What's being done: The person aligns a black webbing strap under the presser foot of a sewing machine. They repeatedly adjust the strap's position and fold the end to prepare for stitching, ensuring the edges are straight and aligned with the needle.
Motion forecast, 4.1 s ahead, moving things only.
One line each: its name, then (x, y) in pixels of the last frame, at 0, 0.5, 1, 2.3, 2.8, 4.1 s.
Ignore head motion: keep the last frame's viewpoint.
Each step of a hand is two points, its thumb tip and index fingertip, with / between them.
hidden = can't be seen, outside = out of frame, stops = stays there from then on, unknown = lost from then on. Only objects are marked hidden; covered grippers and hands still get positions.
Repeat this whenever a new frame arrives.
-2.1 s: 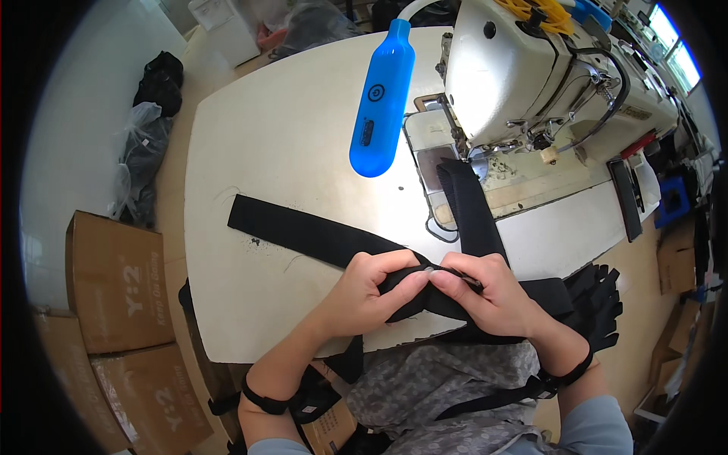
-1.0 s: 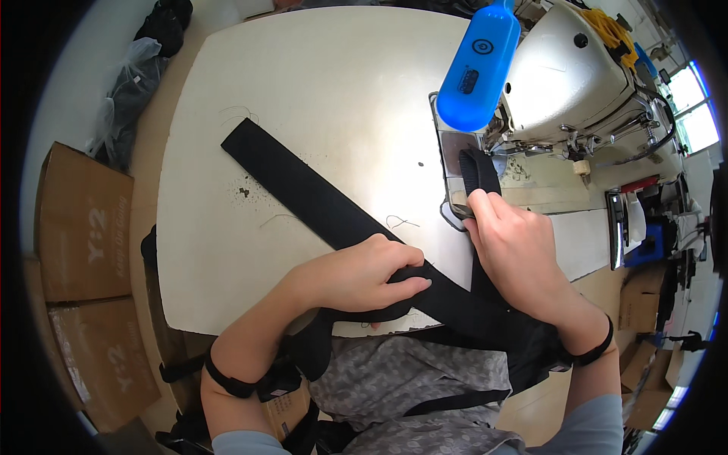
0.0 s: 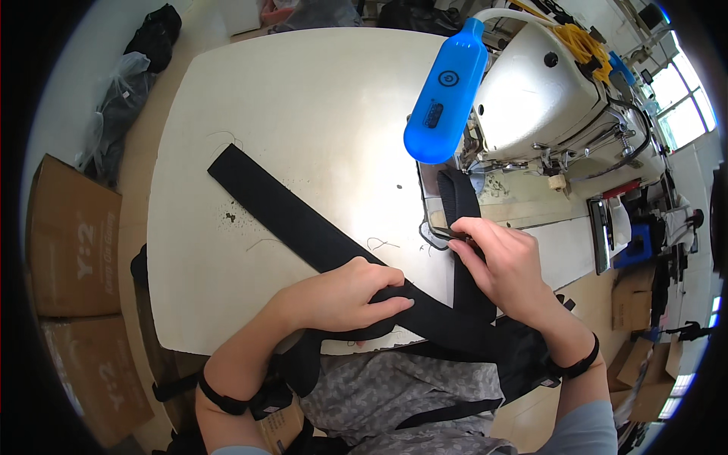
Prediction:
black thread snips: (455, 235) (448, 235) (442, 240) (458, 245) (462, 263) (455, 298)
right hand: (455, 245)/(460, 230) (452, 245)/(457, 234) (465, 258)/(459, 241) (458, 254)/(464, 237) (462, 275)/(468, 255) (450, 317)/(460, 289)

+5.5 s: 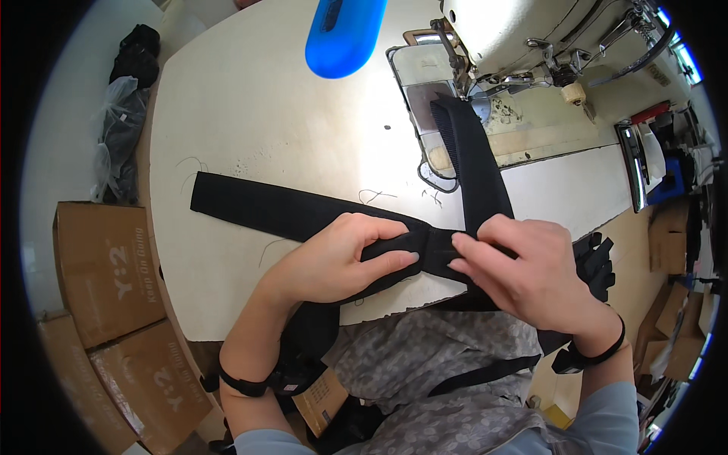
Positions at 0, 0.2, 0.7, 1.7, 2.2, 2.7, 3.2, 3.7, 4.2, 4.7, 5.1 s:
black webbing strap: (424, 247) (427, 244) (427, 244) (409, 225) (391, 247) (413, 246) (423, 229) (422, 230) (423, 225) (406, 230) (414, 213)
black thread snips: (457, 251) (460, 233) (453, 232) (458, 227) (455, 229) (465, 223) (477, 233) (471, 236) (466, 228) (495, 203) (481, 221)
left hand: (414, 262)/(411, 258) (413, 263)/(410, 258) (415, 260)/(402, 257) (396, 242)/(381, 230) (370, 255)/(369, 249) (403, 260)/(396, 248) (409, 242)/(402, 234) (408, 242)/(400, 236) (408, 237)/(402, 229) (401, 247)/(387, 238) (396, 237)/(395, 214)
right hand: (470, 266)/(472, 249) (466, 246)/(472, 227) (480, 247)/(470, 229) (443, 240)/(441, 227) (424, 244)/(442, 241) (447, 241)/(454, 202) (478, 250)/(456, 214) (468, 247)/(447, 214) (464, 243)/(449, 217) (460, 228)/(464, 215) (462, 244)/(464, 182)

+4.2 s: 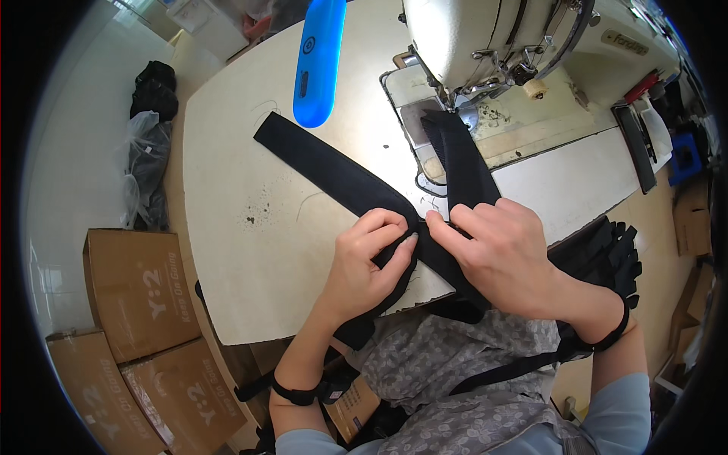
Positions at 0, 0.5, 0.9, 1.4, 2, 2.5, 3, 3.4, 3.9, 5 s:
black webbing strap: (420, 230) (403, 235) (409, 220) (416, 218) (414, 219) (414, 219) (413, 219) (405, 226) (388, 253) (409, 250)
black thread snips: (457, 229) (478, 203) (465, 220) (449, 254) (457, 239) (455, 240) (451, 245) (478, 215) (419, 247) (449, 234)
left hand: (410, 242)/(403, 236) (400, 250)/(388, 244) (399, 243)/(396, 223) (399, 240)/(396, 222) (394, 243)/(392, 225) (391, 242)/(389, 227) (391, 242)/(392, 224) (385, 252)/(385, 239) (378, 263)/(359, 251) (399, 255)/(396, 248)
right hand: (458, 242)/(441, 220) (447, 228)/(454, 218) (453, 242)/(444, 188) (460, 271)/(432, 241) (443, 254)/(432, 231) (452, 257)/(431, 231) (451, 256)/(442, 240) (445, 248)/(445, 170) (404, 263)/(404, 250) (433, 251)/(424, 222)

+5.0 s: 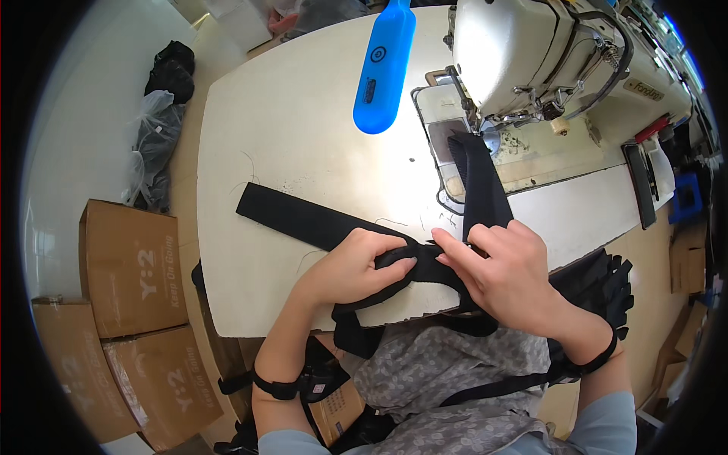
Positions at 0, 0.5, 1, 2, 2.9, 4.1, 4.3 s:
black webbing strap: (423, 260) (419, 261) (423, 260) (413, 271) (414, 243) stops
black thread snips: (464, 249) (455, 252) (457, 250) (460, 259) (448, 265) (449, 264) (478, 258)
left hand: (412, 265)/(408, 258) (412, 269)/(407, 261) (411, 265)/(401, 262) (400, 293)/(393, 280) (389, 267)/(386, 254) (389, 267)/(384, 258) (385, 273)/(377, 265)
right hand: (446, 264)/(442, 236) (463, 266)/(437, 239) (463, 269)/(446, 245) (447, 275)/(455, 252) (444, 275)/(429, 257) (438, 273)/(430, 257) (451, 262)/(452, 228)

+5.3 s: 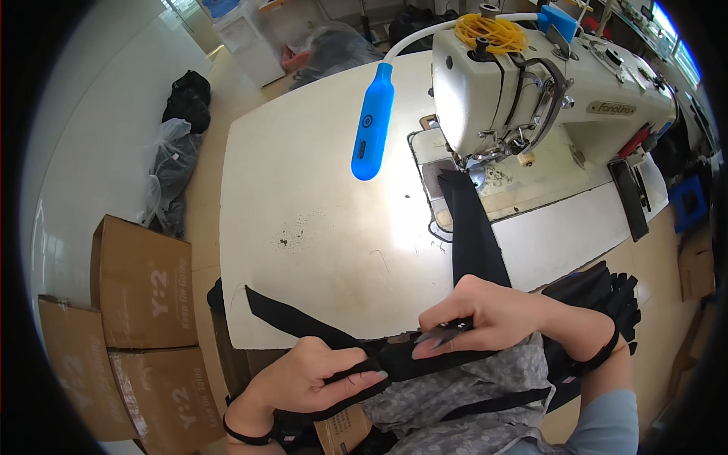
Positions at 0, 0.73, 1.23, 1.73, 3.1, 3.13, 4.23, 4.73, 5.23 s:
black webbing strap: (387, 358) (427, 256) (428, 262) (428, 262) (411, 280) (410, 284) (410, 275) stops
black thread snips: (446, 331) (463, 279) (449, 249) (446, 251) (445, 263) (443, 265) (446, 287) (444, 289) (439, 288)
left hand: (381, 378)/(361, 380) (418, 265)/(404, 269) (416, 268)/(400, 274) (416, 269)/(402, 274) (420, 300)/(415, 290) (421, 305)/(413, 296) (398, 298)/(392, 293) stops
right hand: (435, 351)/(443, 337) (443, 287)/(443, 251) (452, 262)/(444, 236) (453, 265)/(443, 240) (424, 272)/(435, 268) (424, 277)/(436, 273) (449, 300)/(431, 283) (448, 302)/(431, 287) (444, 306)/(423, 289)

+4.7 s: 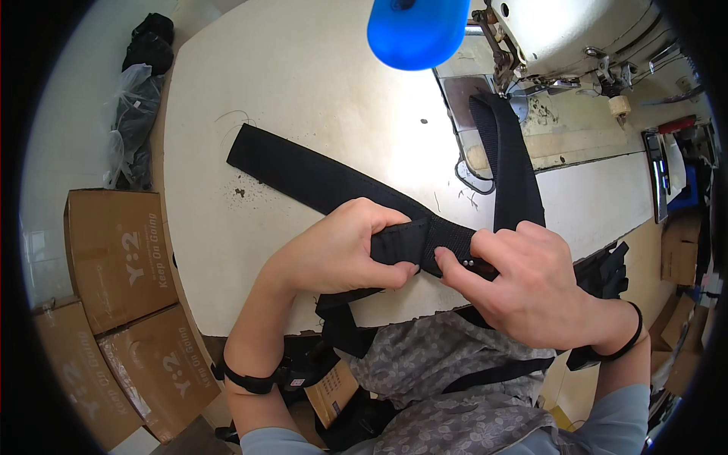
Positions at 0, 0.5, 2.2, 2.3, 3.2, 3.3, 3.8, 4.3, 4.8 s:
black webbing strap: (425, 241) (424, 240) (455, 227) (454, 227) (456, 218) (449, 210) (491, 318) (466, 223) (464, 225)
black thread snips: (473, 264) (465, 261) (507, 215) (505, 215) (504, 207) (540, 221) (640, 179) (481, 202) (492, 199)
left hand: (408, 274)/(397, 266) (404, 273)/(403, 262) (434, 242)/(434, 225) (433, 240)/(435, 226) (440, 229)/(433, 215) (432, 222)/(431, 214) (470, 363)/(450, 341) (448, 242)/(436, 235) (458, 257)/(438, 244)
right hand: (477, 281)/(456, 260) (470, 285)/(443, 261) (496, 233)/(495, 205) (498, 232)/(495, 206) (499, 223)/(509, 198) (501, 243)/(514, 200) (616, 215)/(626, 191) (483, 220)/(476, 187) (480, 206)/(489, 194)

